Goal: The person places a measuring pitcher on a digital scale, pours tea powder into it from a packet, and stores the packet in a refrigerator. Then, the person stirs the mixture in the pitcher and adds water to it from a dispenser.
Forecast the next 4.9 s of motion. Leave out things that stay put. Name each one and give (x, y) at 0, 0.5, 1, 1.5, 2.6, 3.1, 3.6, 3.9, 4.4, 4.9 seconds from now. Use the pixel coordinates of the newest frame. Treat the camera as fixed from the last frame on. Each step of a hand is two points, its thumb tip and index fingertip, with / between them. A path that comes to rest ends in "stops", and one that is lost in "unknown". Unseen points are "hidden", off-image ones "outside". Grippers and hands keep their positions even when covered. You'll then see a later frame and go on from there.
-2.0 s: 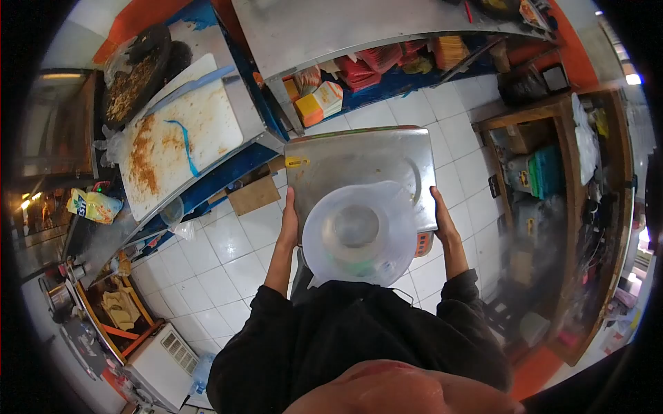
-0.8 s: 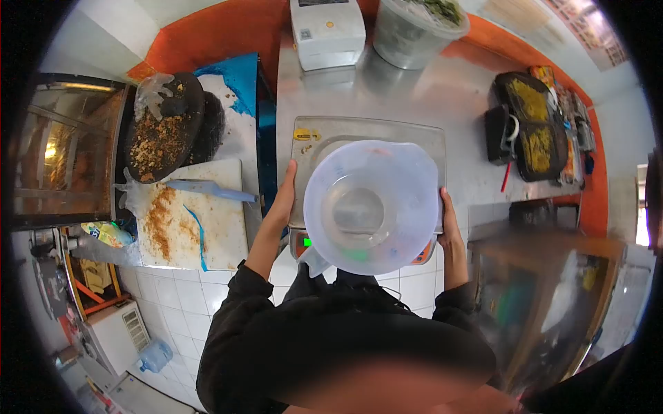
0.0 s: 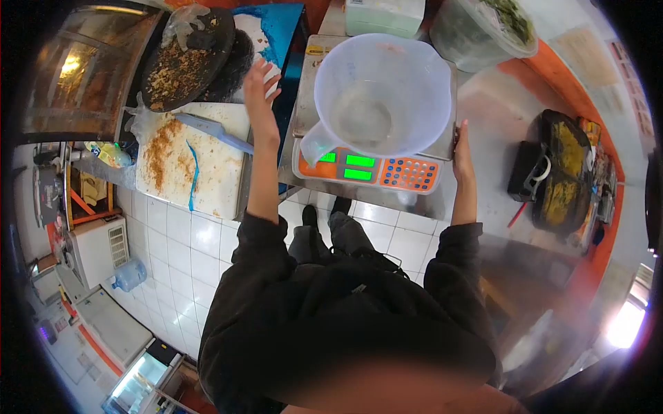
yellow Nestea lemon tea packet: (111, 153) (111, 153) (111, 153) (111, 153) (102, 169) (133, 227) (399, 241) (494, 196) (507, 118) (497, 107)
left hand: (261, 72)/(265, 65) (366, 143)/(370, 98) (230, 200)/(209, 171) (148, 232)/(144, 221) (104, 247)/(108, 245) (137, 246)/(138, 215) (364, 290)/(376, 243) (482, 252)/(482, 202) (481, 136)/(502, 128) (440, 114)/(499, 108)
right hand: (462, 123)/(447, 121) (434, 184)/(445, 170) (426, 184)/(442, 170) (360, 193)/(380, 191) (90, 172)/(85, 170) (88, 248)/(78, 243) (399, 340)/(493, 292) (453, 306)/(471, 236) (500, 204)/(542, 193) (496, 191)/(562, 173)

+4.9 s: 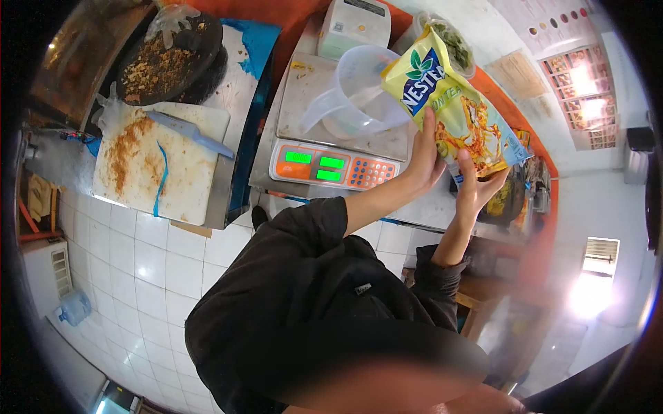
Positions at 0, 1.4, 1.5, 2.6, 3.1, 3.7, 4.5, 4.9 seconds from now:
yellow Nestea lemon tea packet: (452, 109) (442, 101) (441, 101) (448, 98) (444, 95) (441, 93) (444, 87) (443, 83)
left hand: (423, 108)/(455, 107) (423, 103)/(447, 99) (422, 101)/(446, 97) (422, 94)/(450, 89) (415, 98)/(454, 92) (428, 92)/(449, 90) (414, 87)/(454, 78) (414, 85)/(455, 80)
right hand: (464, 148)/(500, 136) (460, 140)/(504, 129) (460, 139)/(501, 128) (467, 139)/(510, 130) (470, 137)/(512, 123) (452, 133)/(491, 113) unknown

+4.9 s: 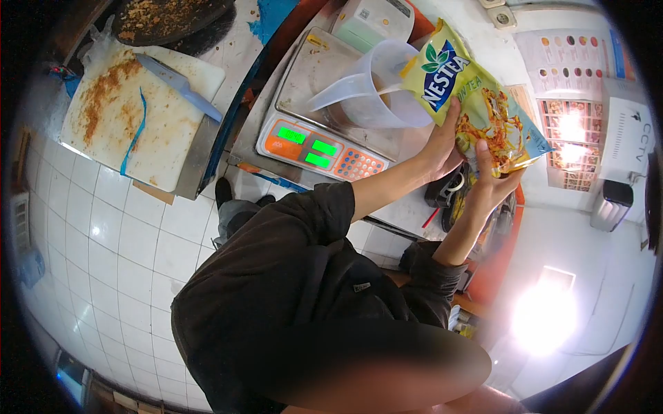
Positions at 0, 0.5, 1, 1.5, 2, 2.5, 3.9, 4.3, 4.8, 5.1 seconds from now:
yellow Nestea lemon tea packet: (471, 101) (469, 100) (475, 110) (476, 123) (472, 120) (467, 117) (474, 119) (477, 112) (494, 95) (483, 94)
left hand: (447, 96)/(480, 101) (440, 98)/(475, 102) (405, 99)/(407, 89) (205, 148)/(219, 155) (155, 167)/(173, 170) (192, 201)/(194, 218) (211, 222)/(220, 229) (211, 240)/(215, 243) (423, 34)/(429, 23) (429, 43)/(432, 36)

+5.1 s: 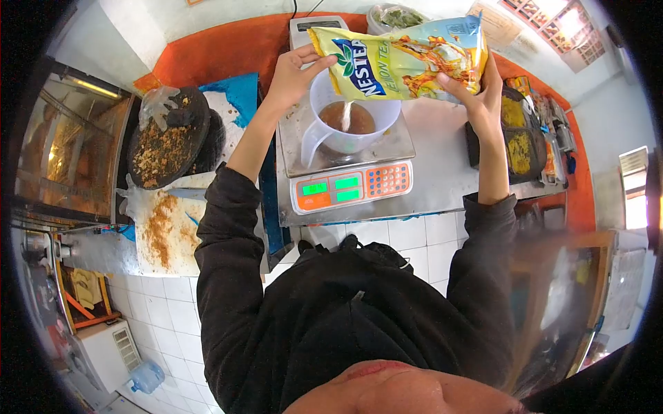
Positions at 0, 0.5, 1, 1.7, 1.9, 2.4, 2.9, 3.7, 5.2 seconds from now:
yellow Nestea lemon tea packet: (404, 62) (397, 60) (393, 63) (389, 67) (389, 66) (399, 64) (405, 70) (411, 73) (424, 75)
left hand: (335, 60)/(336, 49) (335, 63)/(336, 52) (333, 67)/(333, 56) (327, 69)/(327, 58) (326, 66)/(328, 56) (383, 83)/(386, 1) (398, 99)/(388, 55) (395, 63)/(402, 45) (431, 76)/(419, 56)
right hand: (440, 74)/(460, 42) (430, 73)/(449, 34) (425, 78)/(442, 33) (421, 75)/(437, 38) (418, 79)/(435, 41) (420, 74)/(436, 42) (421, 82)/(434, 49) (408, 103)/(421, 71) (410, 98)/(423, 75)

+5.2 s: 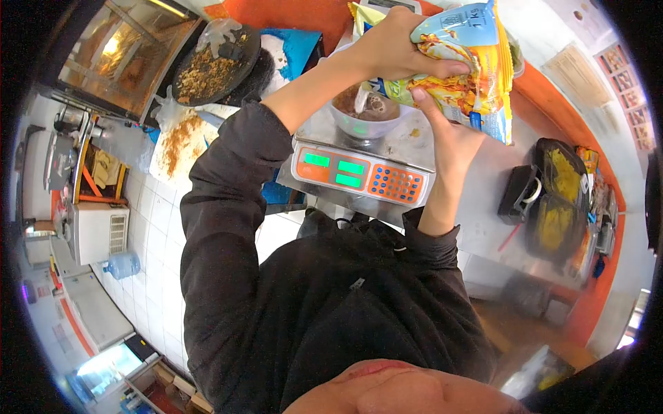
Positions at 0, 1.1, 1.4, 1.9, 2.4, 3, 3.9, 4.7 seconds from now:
yellow Nestea lemon tea packet: (445, 70) (445, 73) (449, 72) (449, 73) (452, 72) (427, 60) (417, 68) (428, 56)
left hand: (453, 73)/(450, 48) (455, 77)/(460, 43) (465, 76)/(470, 40) (463, 79)/(462, 50) (464, 71)/(465, 43) (451, 46)/(451, 7) (462, 55)/(455, 3) (346, 43)/(350, 36)
right hand: (414, 91)/(447, 72) (409, 88)/(432, 72) (410, 91)/(437, 71) (411, 84)/(442, 65) (414, 83)/(444, 67) (424, 73)/(454, 54) (437, 89)/(448, 49) (470, 56)/(480, 36)

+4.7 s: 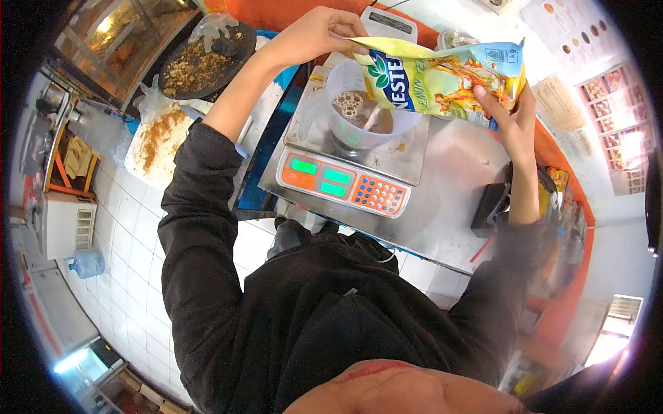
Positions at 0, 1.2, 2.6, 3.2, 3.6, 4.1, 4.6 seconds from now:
yellow Nestea lemon tea packet: (439, 81) (435, 86) (426, 85) (427, 86) (437, 85) (431, 85) (426, 85)
left hand: (364, 56)/(367, 50) (355, 66)/(352, 60) (361, 69)/(350, 51) (362, 72)/(353, 44) (363, 75)/(353, 58) (362, 71)/(354, 42) (361, 70)/(352, 55)
right hand: (478, 86)/(486, 69) (479, 91)/(494, 77) (467, 93)/(481, 82) (466, 95)/(481, 84) (481, 89)/(495, 82) (476, 92)/(489, 81) (470, 93)/(484, 87)

